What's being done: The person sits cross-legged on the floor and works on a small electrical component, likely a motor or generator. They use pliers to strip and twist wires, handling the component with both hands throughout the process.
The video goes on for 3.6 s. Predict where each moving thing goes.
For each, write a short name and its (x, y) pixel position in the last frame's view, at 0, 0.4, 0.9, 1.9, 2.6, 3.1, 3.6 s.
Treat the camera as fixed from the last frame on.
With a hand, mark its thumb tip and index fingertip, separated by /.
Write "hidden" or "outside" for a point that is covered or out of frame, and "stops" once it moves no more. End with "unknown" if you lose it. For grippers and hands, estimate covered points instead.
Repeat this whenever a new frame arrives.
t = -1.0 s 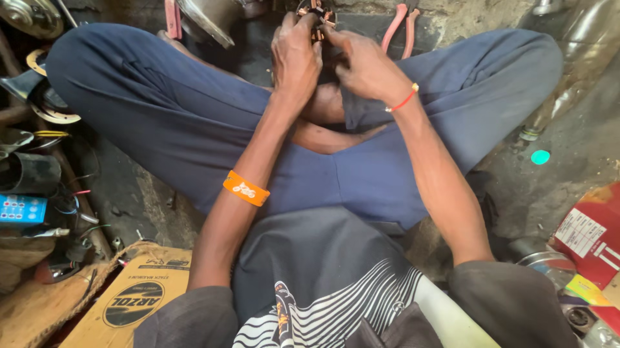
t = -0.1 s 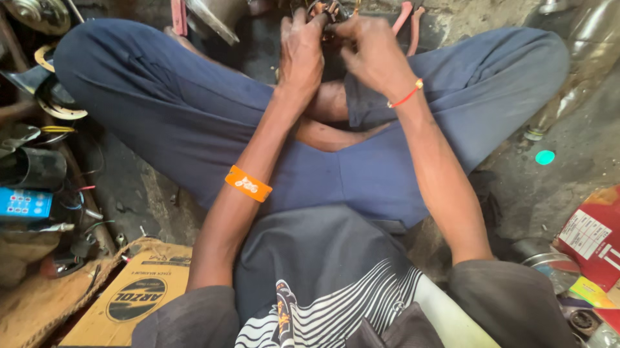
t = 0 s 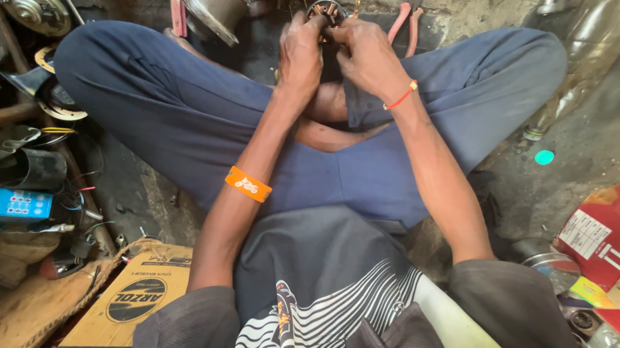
small motor with copper wiring: (326, 17) (258, 39) (226, 81) (193, 130) (225, 151) (246, 174) (272, 184)
left hand: (309, 37)/(321, 19) (252, 54)/(255, 46) (220, 87)/(226, 80) (192, 126)/(198, 123) (214, 147)/(222, 138) (232, 166)/(243, 155) (263, 173)/(257, 163)
right hand: (338, 47)/(325, 34) (277, 78)/(271, 72) (241, 103)/(227, 92) (211, 147)/(199, 136) (240, 169)/(227, 157) (255, 178)/(255, 170) (285, 183)/(286, 176)

